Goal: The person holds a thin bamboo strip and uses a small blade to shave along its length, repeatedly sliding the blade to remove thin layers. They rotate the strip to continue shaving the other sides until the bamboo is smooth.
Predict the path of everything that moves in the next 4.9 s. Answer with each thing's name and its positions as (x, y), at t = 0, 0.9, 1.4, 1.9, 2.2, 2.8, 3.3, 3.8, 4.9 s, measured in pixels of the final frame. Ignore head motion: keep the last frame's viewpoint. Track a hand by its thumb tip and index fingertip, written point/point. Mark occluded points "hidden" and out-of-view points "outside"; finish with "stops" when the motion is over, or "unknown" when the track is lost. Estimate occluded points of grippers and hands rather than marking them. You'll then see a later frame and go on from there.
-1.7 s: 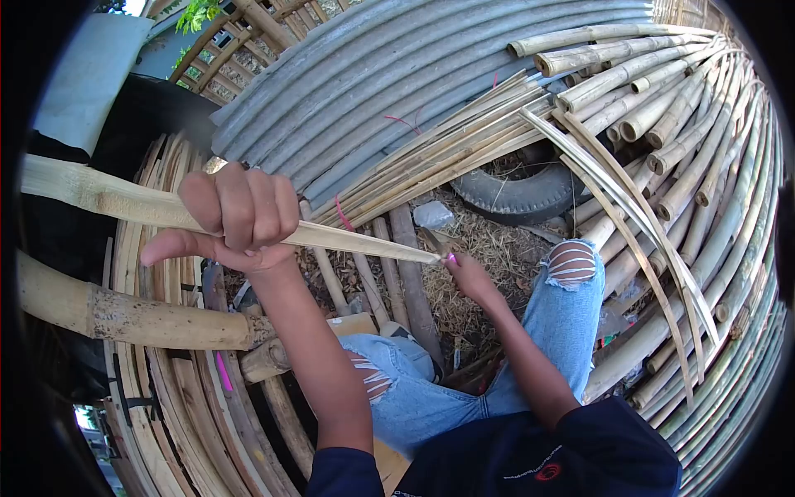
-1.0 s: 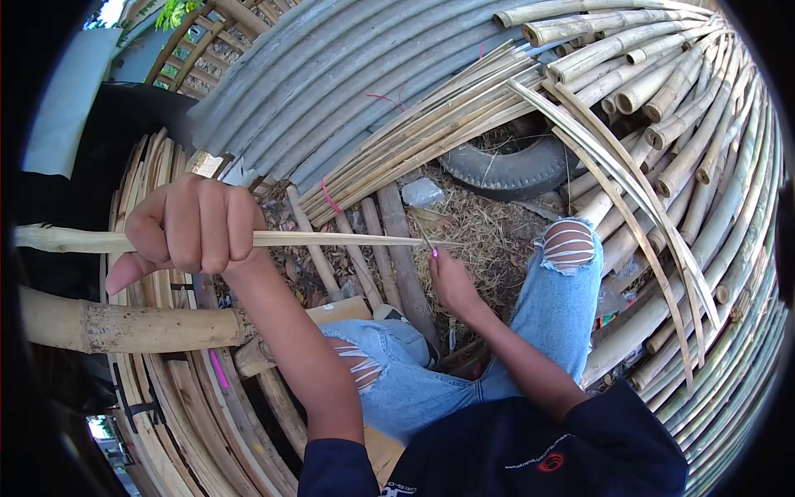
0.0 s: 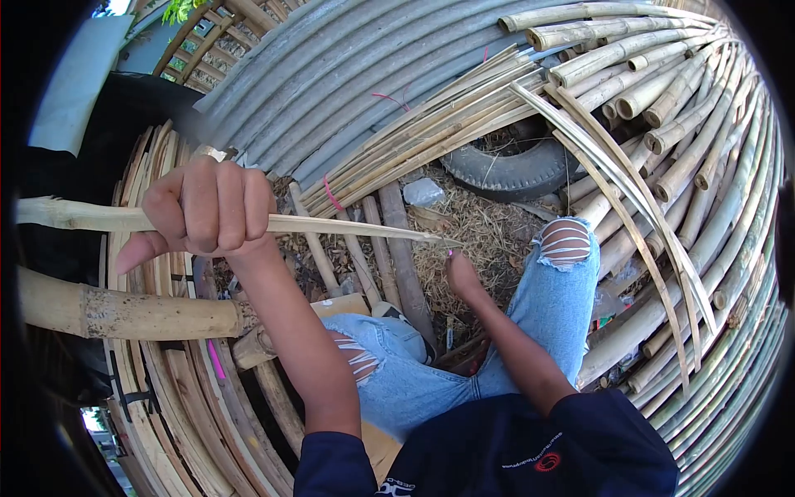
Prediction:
long flat bamboo strip: (271, 224) (261, 211) (255, 184) (284, 193) (306, 183) (306, 182) (179, 352) (175, 381) (261, 265)
small pink-handled knife: (450, 252) (458, 255) (446, 251) (435, 252) (432, 251) (459, 258) (445, 258) (399, 293) (395, 275)
left hand: (118, 281)/(174, 243) (113, 245)/(177, 215) (264, 161)/(265, 168) (242, 169)/(264, 185) (236, 151)/(258, 177) (238, 154)/(260, 178) (97, 336)/(128, 333) (101, 365)/(119, 361) (122, 267)/(128, 288)
right hand: (447, 259)/(451, 260) (456, 265)/(458, 267) (439, 255)/(444, 265) (432, 257)/(433, 264) (433, 251)/(434, 263) (454, 264)/(457, 269) (439, 265)/(447, 272) (393, 299)/(403, 305) (392, 277)/(396, 285)

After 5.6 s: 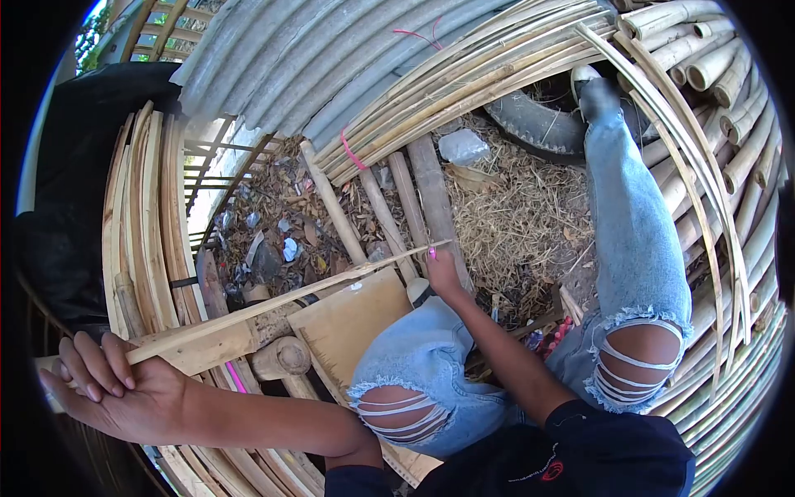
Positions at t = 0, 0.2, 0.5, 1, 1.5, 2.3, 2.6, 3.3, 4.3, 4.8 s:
long flat bamboo strip: (273, 302) (284, 292) (290, 290) (194, 318) (159, 397) (171, 399) (169, 413) (191, 470) (225, 485) outside
small pink-handled knife: (432, 251) (441, 257) (455, 260) (464, 269) (454, 253) (432, 260) (413, 260) (386, 285) (386, 293) (403, 278)
right hand: (431, 255)/(430, 263) (438, 259)/(440, 268) (454, 270)/(456, 272) (454, 272)/(461, 277) (431, 253)/(431, 258) (439, 265)/(447, 298) (416, 262)/(426, 291) (393, 287)/(410, 326) (393, 298)/(410, 335) (411, 283)/(426, 312)

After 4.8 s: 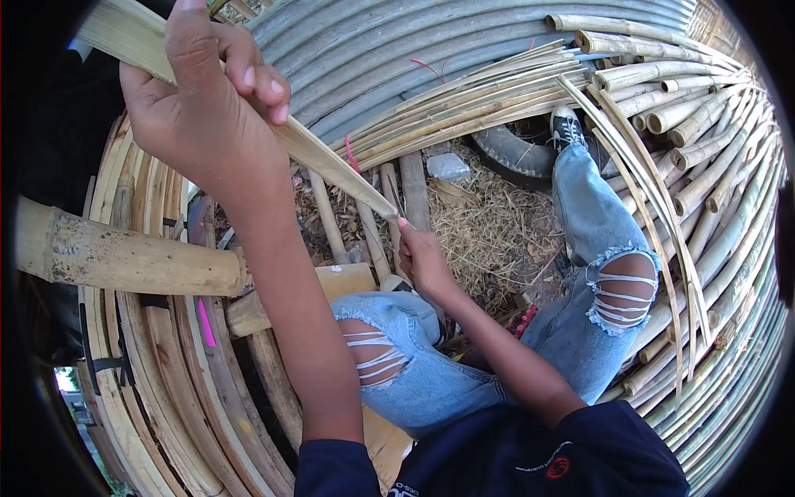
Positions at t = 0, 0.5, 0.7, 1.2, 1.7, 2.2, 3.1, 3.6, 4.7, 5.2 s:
long flat bamboo strip: (302, 143) (294, 159) (292, 175) (272, 168) (254, 162) (255, 169) (262, 184) (266, 180) (321, 110) (335, 174)
small pink-handled knife: (399, 216) (562, 197) (580, 154) (579, 130) (587, 94) (547, 180) (598, 131) (410, 182) (375, 163) (385, 170)
left hand: outside/(219, 44) outside/(221, 24) outside/(221, 23) unknown
right hand: (405, 220)/(412, 252) (549, 231)/(575, 226) (582, 186)/(589, 170) (582, 148)/(581, 141) (586, 116)/(594, 111) (568, 210)/(567, 200) (594, 155)/(602, 152) (418, 183)/(413, 231) (377, 173)/(381, 220) (391, 173)/(394, 221)

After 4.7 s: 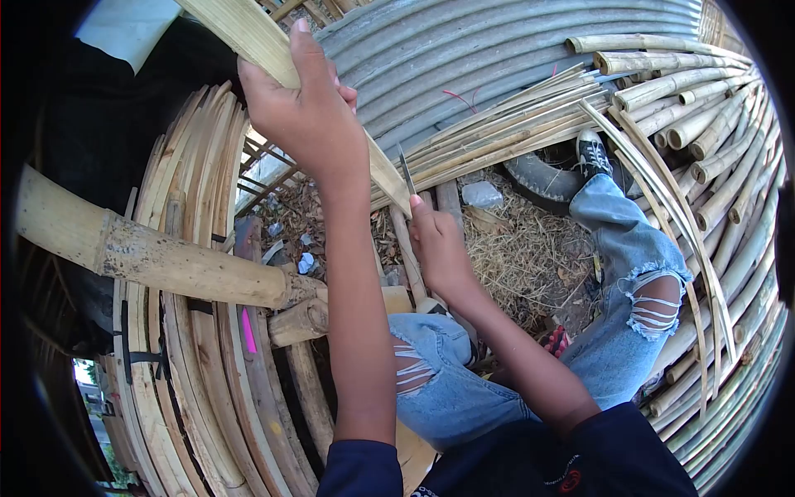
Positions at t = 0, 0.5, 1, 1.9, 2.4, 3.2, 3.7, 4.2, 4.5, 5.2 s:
long flat bamboo strip: (370, 154) (383, 204) (338, 252) (329, 185) (359, 178) (342, 222) (301, 214) (314, 169) (326, 172) (350, 155)
small pink-handled knife: (412, 194) (421, 199) (398, 224) (419, 228) (420, 216) (404, 229) (384, 225) (362, 218) (388, 223) (376, 210)
left hand: (306, 27)/(305, 48) (320, 29)/(315, 48) (247, 89)/(261, 109) (247, 70)/(253, 92) (282, 45)/(285, 65) (243, 86)/(246, 99) (216, 114)/(222, 127) (223, 89)/(228, 110) (227, 89)/(228, 121) (257, 61)/(256, 99)
right hand: (414, 202)/(417, 243) (426, 202)/(429, 244) (402, 223)/(410, 259) (424, 226)/(431, 258) (425, 220)/(429, 258) (408, 233)/(413, 265) (391, 232)/(401, 271) (378, 220)/(385, 260) (394, 232)/(396, 264) (383, 220)/(387, 252)

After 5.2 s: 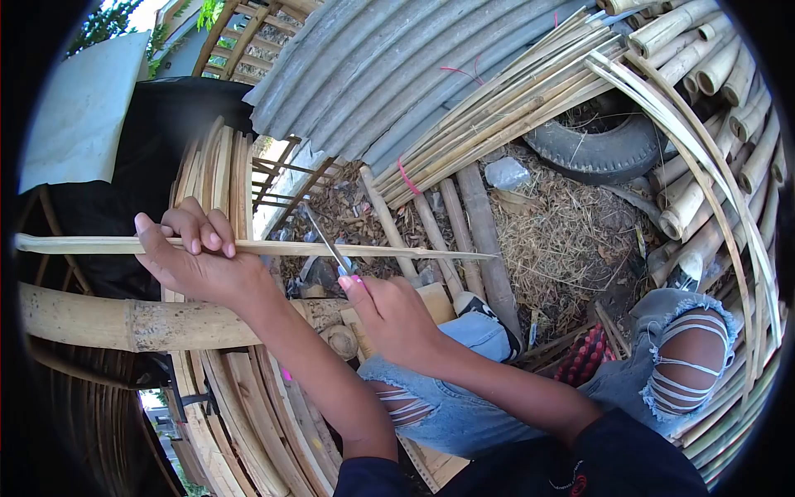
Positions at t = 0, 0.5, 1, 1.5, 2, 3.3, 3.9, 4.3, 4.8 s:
long flat bamboo strip: (273, 247) (297, 238) (304, 237) (308, 233) (311, 234) (320, 243) (330, 234) (317, 237) (311, 232)
small pink-handled knife: (344, 266) (396, 263) (402, 273) (420, 269) (445, 259) (417, 257) (442, 261) (445, 259) (453, 254)
left hand: (141, 215)/(165, 236) (142, 204)/(180, 227) (131, 207)/(182, 238) (149, 180)/(172, 216) (157, 184)/(169, 209) (158, 196)/(167, 217) (165, 180)/(171, 209) (166, 190)/(170, 218) (167, 183)/(167, 206)
right hand: (348, 282)/(369, 303) (404, 269)/(414, 302) (411, 279)/(424, 315) (425, 277)/(426, 298) (442, 268)/(440, 283) (426, 264)/(432, 287) (444, 266)/(444, 284) (451, 262)/(451, 282) (458, 257)/(458, 272)

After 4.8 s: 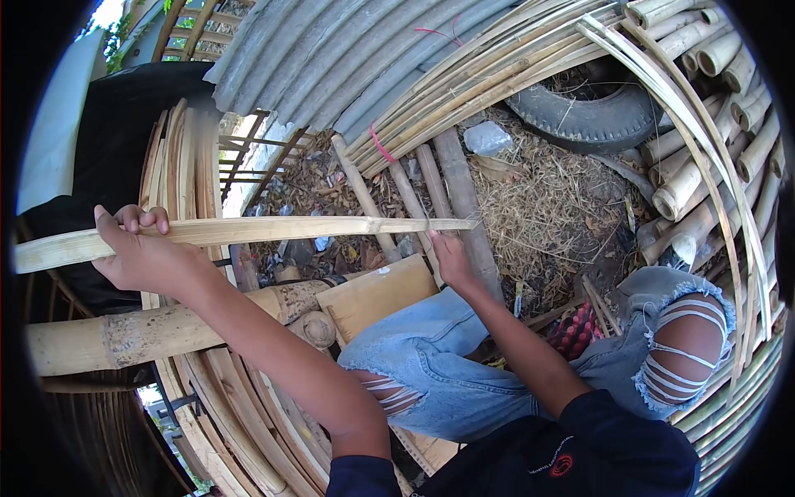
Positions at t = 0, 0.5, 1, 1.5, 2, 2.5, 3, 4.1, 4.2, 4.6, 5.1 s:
long flat bamboo strip: (263, 229) (268, 229) (262, 227) (264, 224) (280, 224) (279, 222) (273, 228) (315, 182) (316, 180) (295, 217) (273, 236)
small pink-handled knife: (431, 229) (426, 235) (453, 231) (475, 230) (470, 232) (472, 232) (450, 228) (466, 224) (447, 225) (462, 224) (444, 246)
left hand: (103, 203)/(109, 227) (108, 208)/(116, 232) (104, 203)/(114, 227) (101, 202)/(114, 226) (95, 209)/(129, 244) (105, 203)/(117, 222) (119, 208)/(126, 229) (190, 135)/(199, 161) (192, 131)/(201, 157) (125, 196)/(129, 216) (114, 214)/(125, 233)
right hand: (436, 232)/(437, 248) (431, 238)/(432, 251) (452, 236)/(446, 250) (473, 231)/(477, 249) (468, 234)/(467, 254) (471, 234)/(471, 246) (454, 233)/(455, 251) (469, 227)/(466, 242) (450, 228)/(448, 243) (464, 227)/(462, 245) (446, 246)/(450, 264)

